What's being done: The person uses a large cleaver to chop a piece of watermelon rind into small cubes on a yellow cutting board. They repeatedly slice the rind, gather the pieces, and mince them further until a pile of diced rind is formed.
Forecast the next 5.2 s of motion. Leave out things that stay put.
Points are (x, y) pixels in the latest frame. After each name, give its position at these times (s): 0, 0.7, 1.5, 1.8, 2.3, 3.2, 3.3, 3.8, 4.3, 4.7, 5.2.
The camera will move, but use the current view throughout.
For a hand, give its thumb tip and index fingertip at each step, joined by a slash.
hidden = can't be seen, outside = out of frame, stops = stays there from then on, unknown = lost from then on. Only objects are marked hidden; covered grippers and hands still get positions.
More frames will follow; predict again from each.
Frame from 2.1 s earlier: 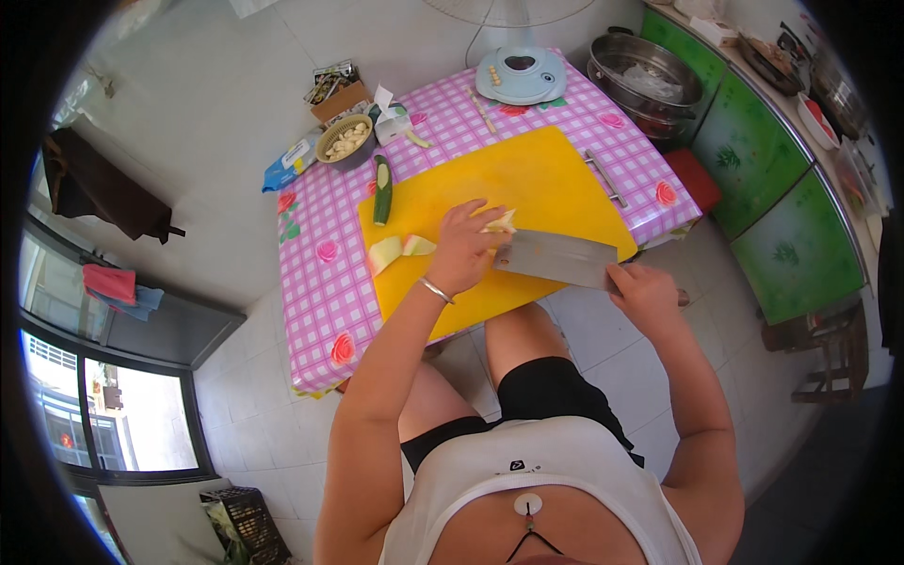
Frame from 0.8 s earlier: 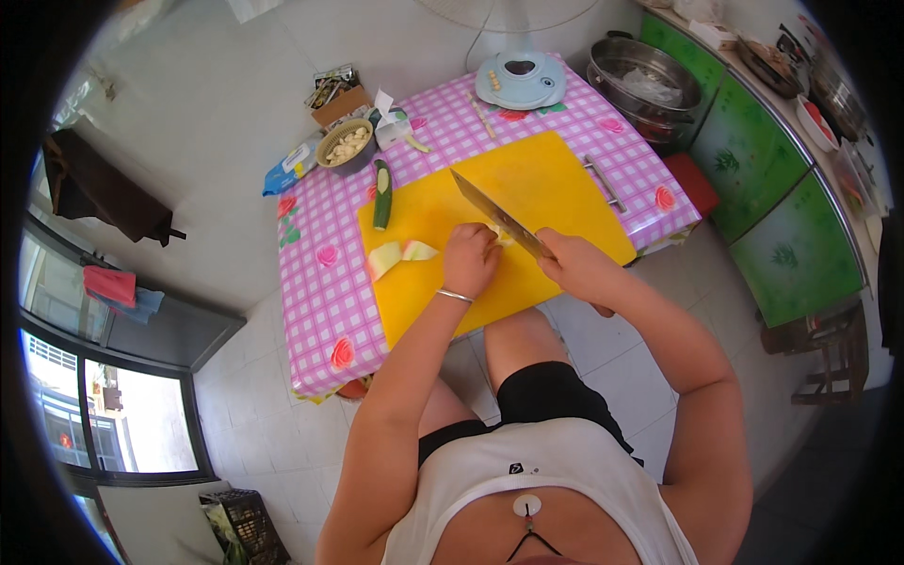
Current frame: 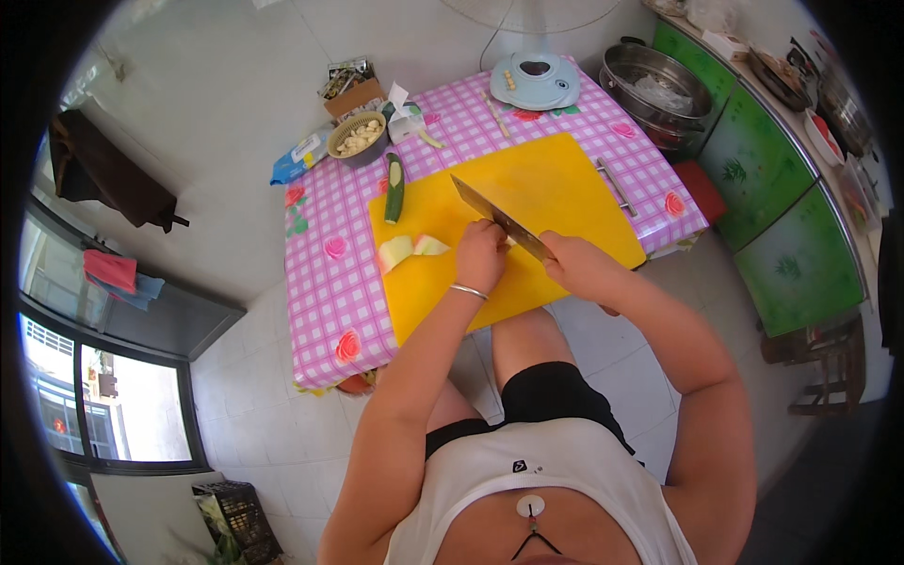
steel cleaver with wooden handle: (514, 230) (513, 221) (505, 223) (499, 224) (496, 228) (493, 235) (489, 234) (489, 241) (491, 249) (501, 246) (494, 240)
left hand: (503, 245)/(501, 239) (495, 238)/(497, 235) (495, 238)/(496, 239) (492, 239)/(492, 240) (485, 242)/(485, 242) (482, 253)/(482, 248) (480, 253)/(483, 247) (477, 251)/(479, 249) (474, 258)/(476, 254) (432, 252)/(435, 244) (471, 253)/(474, 249)
right hand: (549, 261)/(552, 252) (539, 241)/(546, 237) (533, 245)/(540, 240) (529, 246)/(535, 242) (526, 248)/(533, 246) (522, 258)/(531, 255) (521, 257)/(530, 254) (519, 262)/(527, 260) (523, 270)/(529, 265) stops

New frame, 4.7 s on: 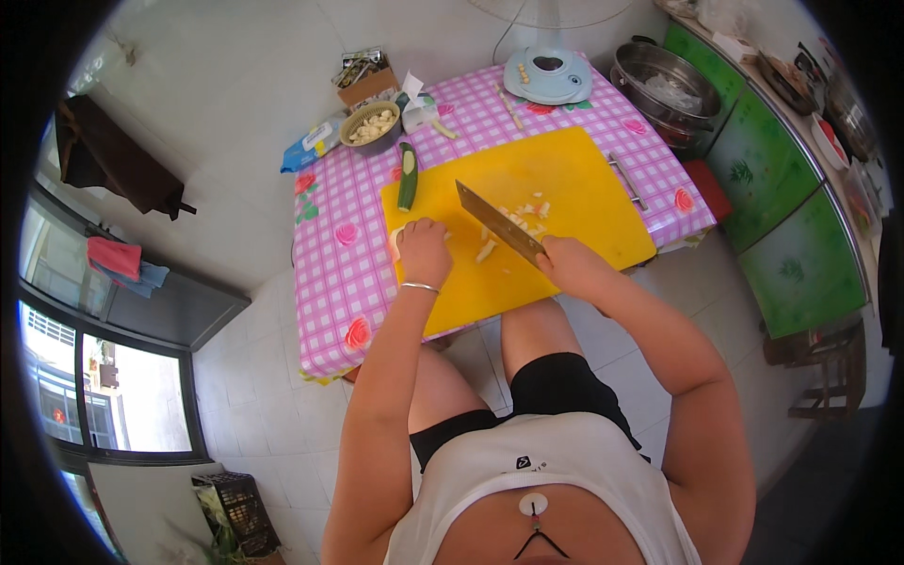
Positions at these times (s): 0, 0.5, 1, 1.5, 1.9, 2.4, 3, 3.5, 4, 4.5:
steel cleaver with wooden handle: (514, 236) (507, 230) (498, 231) (499, 240) (536, 216) (541, 210) (525, 202) (569, 182) (566, 190) (566, 190)
left hand: (444, 240)/(447, 233) (483, 243)/(486, 238) (485, 245)/(485, 244) (482, 252)/(483, 251) (487, 249)/(484, 245) (501, 256)/(498, 243) (503, 276)/(493, 257) (509, 263)/(508, 246) (500, 270)/(501, 249) (498, 268)/(501, 250)
right hand: (539, 258)/(548, 256) (538, 256)/(546, 253) (534, 256)/(541, 253) (533, 264)/(540, 261) (561, 238)/(570, 241) (564, 235)/(574, 232) (553, 229)/(557, 227) (584, 210)/(585, 204) (660, 311)/(657, 312) (620, 359)/(621, 356)

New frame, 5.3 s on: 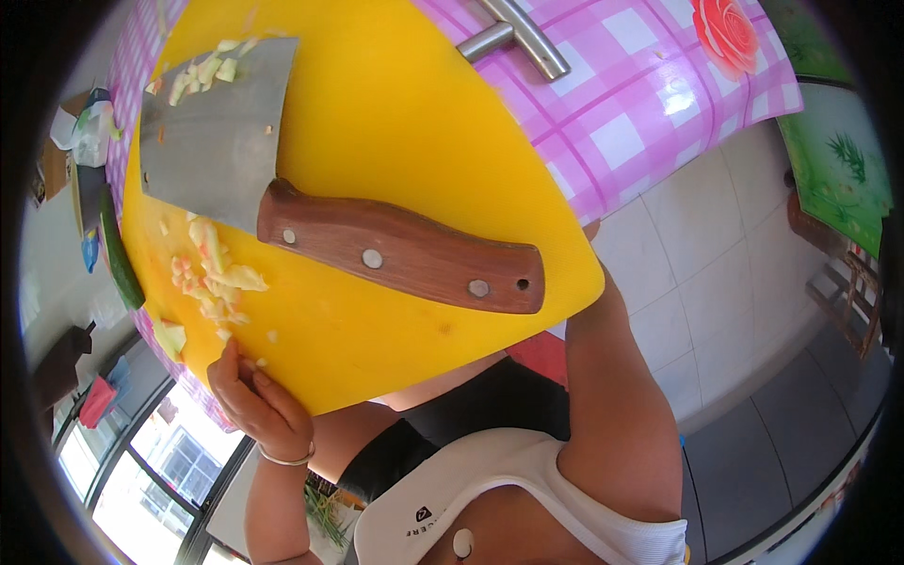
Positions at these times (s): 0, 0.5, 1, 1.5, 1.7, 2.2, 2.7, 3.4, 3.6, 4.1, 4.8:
left hand: (249, 375)/(229, 339) (249, 373)/(231, 338) (253, 361)/(240, 332) (277, 333)/(243, 306) (272, 334)/(227, 310) (319, 444)/(295, 447) (299, 389)/(296, 384) (292, 368)/(291, 363) (286, 426)/(282, 421) (306, 448)/(297, 446) (286, 370)/(283, 364)
right hand: (573, 203)/(575, 203) (566, 204)/(570, 205) (576, 241)/(581, 243) (545, 251)/(550, 250) (491, 296)/(497, 296) (315, 411)/(303, 404) (317, 433)/(306, 421) (369, 346)/(359, 332) (325, 408)/(316, 399) (329, 446)/(301, 433) (381, 380)/(352, 355)

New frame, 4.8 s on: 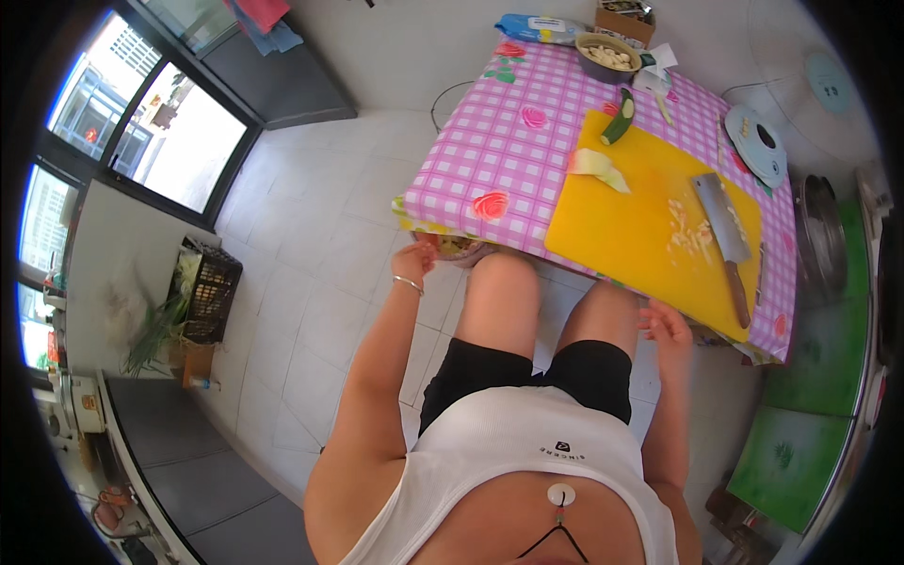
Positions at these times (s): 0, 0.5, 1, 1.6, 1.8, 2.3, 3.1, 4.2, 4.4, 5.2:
steel cleaver with wooden handle: (726, 233) (726, 231) (723, 231) (717, 230) (676, 222) (670, 232) (664, 227) (652, 220) (661, 226) (649, 218)
small tapered watermelon rind wedge: (613, 179) (613, 179) (613, 179) (613, 179) (597, 172) (623, 191) (643, 224) stops
larger blocky watermelon rind chunk: (588, 162) (588, 162) (588, 162) (569, 149) (555, 150) stops
left hand: (424, 249)/(425, 244) (373, 242)/(373, 243) (419, 161)/(415, 148) (561, 165)/(560, 143) (596, 186)/(599, 169) (611, 202)/(616, 189) (624, 226)/(635, 218) stops
right hand: (653, 321)/(651, 301) (725, 311)/(739, 293) (726, 286)/(733, 260) (726, 278)/(727, 280) (698, 273)/(702, 279) (687, 273)/(690, 272) (681, 256)/(685, 266) (669, 247)/(673, 254) (678, 254)/(682, 263) (668, 246)/(671, 252)

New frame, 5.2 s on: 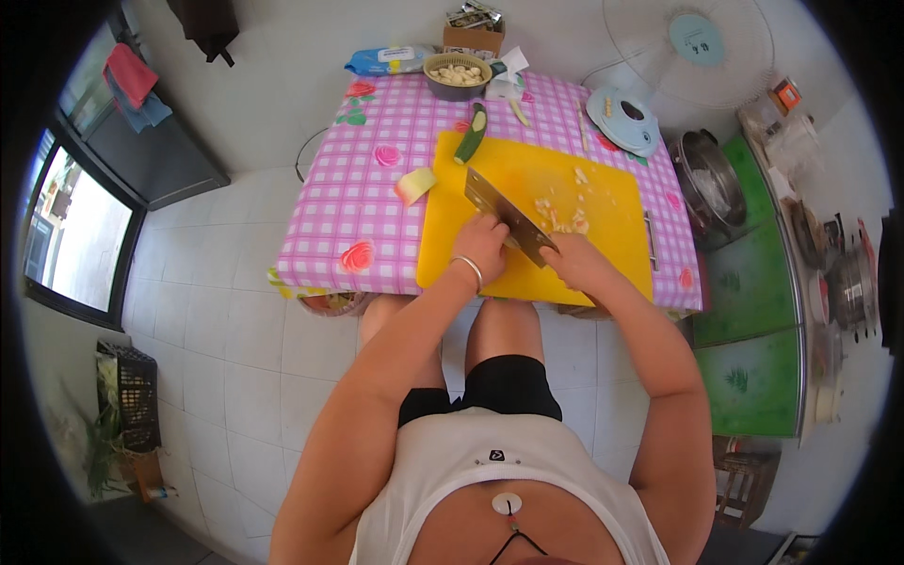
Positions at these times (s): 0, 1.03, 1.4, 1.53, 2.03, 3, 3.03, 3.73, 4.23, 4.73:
steel cleaver with wooden handle: (520, 227) (527, 228) (514, 230) (523, 232) (534, 226) (532, 265) (534, 266) (568, 231) (557, 225) (572, 239)
left hand: (497, 244)/(504, 236) (509, 240)/(509, 233) (494, 244)/(492, 242) (495, 241)/(493, 241) (497, 240)/(498, 239) (507, 233)/(499, 222) (500, 223)/(492, 217) (509, 244)/(512, 222) (485, 171)/(515, 189) (501, 222)/(499, 217)
right hand: (544, 250)/(549, 254) (556, 246)/(564, 252) (538, 251)/(546, 253) (549, 253)/(556, 260) (554, 253)/(562, 262) (570, 291)/(573, 284) (574, 293)/(578, 285) (583, 263)/(582, 268) (579, 255)/(577, 255) (581, 273)/(588, 280)

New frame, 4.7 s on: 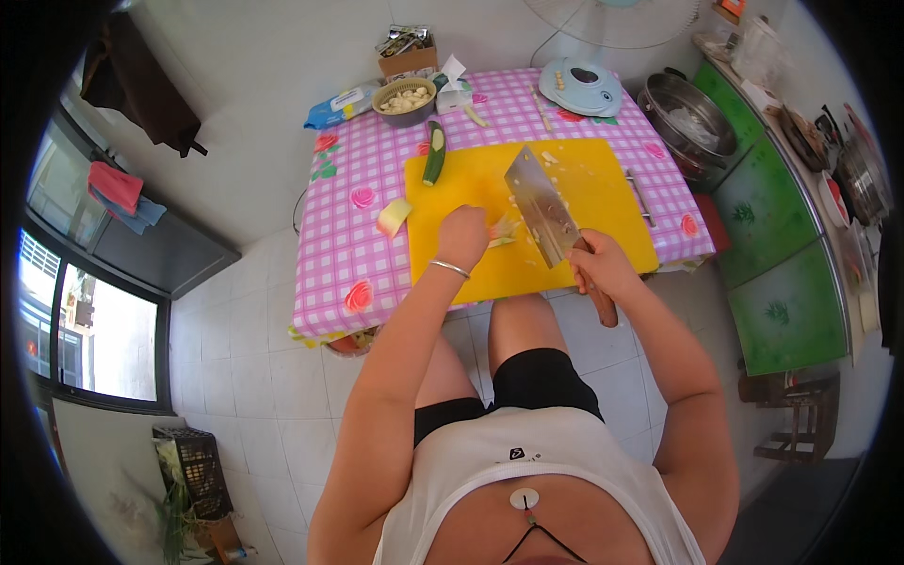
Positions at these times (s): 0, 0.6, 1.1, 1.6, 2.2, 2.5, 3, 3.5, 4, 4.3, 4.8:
steel cleaver with wooden handle: (549, 222) (529, 222) (520, 217) (517, 214) (512, 207) (516, 210) (513, 212) (507, 208) (493, 216) stops
left hand: (484, 226)/(481, 221) (500, 246)/(501, 231) (509, 237)/(510, 231) (513, 230)/(512, 224) (516, 230)/(512, 225) (517, 228)/(512, 224) (512, 231)/(508, 225) (513, 234)/(510, 230) (497, 238)/(496, 238) stops
right hand: (568, 252)/(577, 257) (548, 254)/(560, 253) (544, 244)/(549, 237) (545, 230)/(552, 226) (541, 229)/(548, 225) (546, 225)/(554, 222) (541, 227)/(546, 225) (531, 232)/(540, 227) (518, 244)/(527, 238) stops

